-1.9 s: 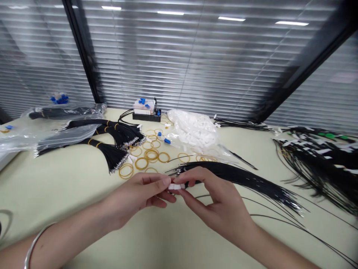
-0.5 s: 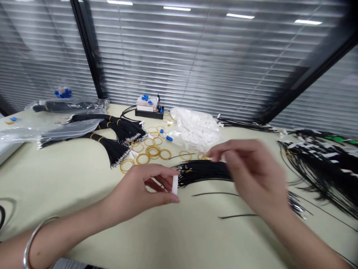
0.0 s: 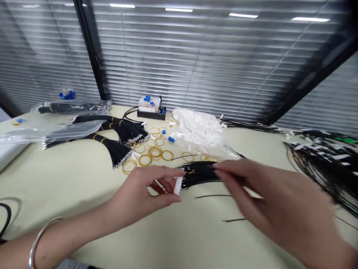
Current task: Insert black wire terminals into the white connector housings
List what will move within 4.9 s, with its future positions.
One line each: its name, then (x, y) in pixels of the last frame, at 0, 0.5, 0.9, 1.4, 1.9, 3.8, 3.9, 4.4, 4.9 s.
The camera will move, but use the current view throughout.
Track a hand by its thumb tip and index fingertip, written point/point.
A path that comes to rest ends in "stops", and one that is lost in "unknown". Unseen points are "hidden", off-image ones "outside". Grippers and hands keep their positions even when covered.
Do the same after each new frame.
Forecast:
white connector housing: (178, 185) (180, 187) (181, 190) (182, 193) (180, 193) (176, 183) (178, 184) (180, 188) (181, 190)
black wire with terminal: (252, 187) (278, 212) (277, 212) (277, 211) (269, 209) (245, 196) (224, 195) hidden hidden
black wire with terminal: (221, 195) hidden hidden hidden hidden hidden (216, 187) (191, 184) (191, 185)
left hand: (183, 198)/(185, 177) (187, 202)/(188, 177) (188, 204)/(188, 181) (185, 209)/(190, 187) (181, 205)/(187, 186) (180, 196)/(182, 177) (181, 198)/(183, 176) (184, 203)/(187, 179) (185, 206)/(188, 182)
right hand: (216, 179)/(214, 177) (200, 185)/(195, 189) (200, 188)/(196, 190) (197, 189)/(192, 192) (194, 186)/(188, 186) unknown

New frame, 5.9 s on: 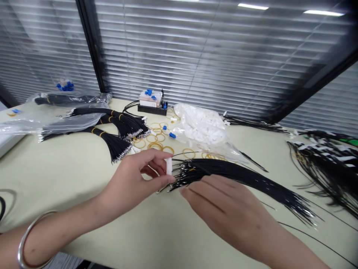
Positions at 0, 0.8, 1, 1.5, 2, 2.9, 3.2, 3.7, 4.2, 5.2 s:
white connector housing: (169, 167) (171, 171) (171, 171) (171, 171) (174, 175) (177, 180) (178, 181) (178, 185) (175, 177) (172, 174)
black wire with terminal: (268, 205) (254, 193) (252, 191) (245, 185) (241, 189) (234, 196) (231, 195) (226, 193) (221, 192) (201, 182)
black wire with terminal: hidden hidden hidden (245, 188) hidden hidden hidden hidden (221, 188) (201, 182)
black wire with terminal: hidden (250, 186) (251, 187) (281, 154) (233, 186) (192, 181) (191, 182) (189, 184) (221, 186) (201, 181)
left hand: (173, 178)/(173, 160) (176, 182)/(175, 164) (176, 181)/(176, 163) (176, 182)/(175, 164) (178, 187)/(180, 169) (181, 192)/(184, 172) (181, 194)/(185, 173) (183, 198)/(186, 178) (177, 188)/(183, 170) (181, 190)/(182, 164)
right hand: (193, 195)/(187, 196) (198, 182)/(200, 190) (198, 181)/(201, 190) (261, 159)/(256, 159) (218, 178)/(215, 178) (204, 181)/(201, 185) (204, 182)/(202, 186) (199, 185)/(198, 188) (196, 181)/(199, 173) (219, 184)/(215, 179)

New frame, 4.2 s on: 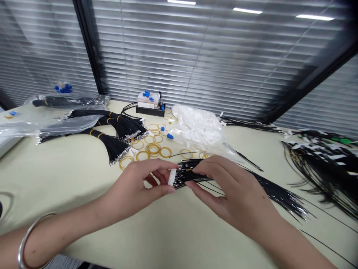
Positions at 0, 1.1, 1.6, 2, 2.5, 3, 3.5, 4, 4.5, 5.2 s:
white connector housing: (172, 177) (169, 174) (168, 169) (168, 172) (170, 172) (168, 169) (173, 172) (174, 173) (174, 176) (175, 178)
black wire with terminal: (215, 191) (196, 182) (243, 185) (232, 200) (212, 186) hidden hidden hidden (231, 201) (226, 208)
black wire with terminal: (215, 187) (196, 181) (243, 183) (232, 196) (212, 185) hidden hidden hidden (231, 198) (226, 203)
black wire with terminal: (215, 185) (196, 180) (243, 182) (232, 193) (212, 184) hidden hidden hidden (231, 195) (226, 202)
black wire with terminal: (302, 231) (302, 231) (302, 231) (225, 220) (265, 240) (226, 190) (232, 203) (226, 201) (223, 197) (218, 199)
left hand: (173, 188)/(179, 170) (177, 190)/(178, 164) (171, 177)/(171, 160) (172, 180)/(171, 162) (171, 181)/(172, 163) (170, 178)/(173, 160) (171, 181)/(178, 160) (171, 185)/(178, 163) (172, 185)/(180, 165) (171, 184)/(181, 166)
right hand: (192, 180)/(195, 172) (213, 183)/(209, 178) (219, 187)/(214, 172) (252, 219)/(237, 228) (232, 222)/(228, 230) (195, 175)/(190, 182) (200, 184)/(195, 187) (199, 186)/(195, 191) (203, 185)/(199, 190) (201, 188)/(194, 194)

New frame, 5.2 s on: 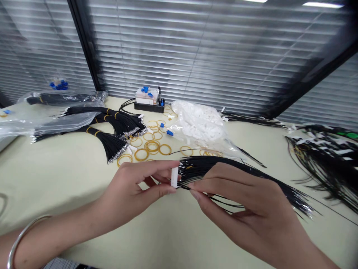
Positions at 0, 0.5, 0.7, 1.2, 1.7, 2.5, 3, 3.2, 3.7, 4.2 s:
white connector housing: (175, 177) (174, 177) (174, 178) (174, 178) (175, 181) (178, 186) (165, 162) (165, 162) (168, 164) (167, 165)
black wire with terminal: (229, 210) (230, 211) (231, 212) hidden hidden hidden (248, 195) (244, 194) (246, 200) (250, 196)
black wire with terminal: (229, 205) (230, 205) (231, 206) hidden hidden hidden (242, 192) (239, 189) (239, 196) (245, 192)
black wire with terminal: (229, 203) (230, 204) (231, 205) hidden hidden hidden (236, 187) (235, 186) (238, 191) (240, 187)
black wire with terminal: (221, 202) (221, 203) (222, 204) (223, 208) (183, 190) (184, 195) (225, 181) (226, 181) (235, 185) (236, 184)
left hand: (170, 184)/(180, 165) (171, 185)/(180, 165) (171, 186)/(180, 165) (171, 185)/(181, 165) (170, 189)/(183, 170) (176, 195)/(186, 174) (169, 172)/(168, 154) (170, 171)/(168, 153) (172, 173)/(169, 155) (171, 174)/(171, 156)
right hand: (202, 189)/(194, 195) (202, 189)/(194, 195) (203, 190)/(195, 196) (204, 193)/(195, 196) (197, 197)/(193, 202) (197, 201)/(188, 200) (198, 202)/(186, 203) (195, 198)/(181, 194) (182, 193)/(180, 196) (193, 200)/(190, 206)

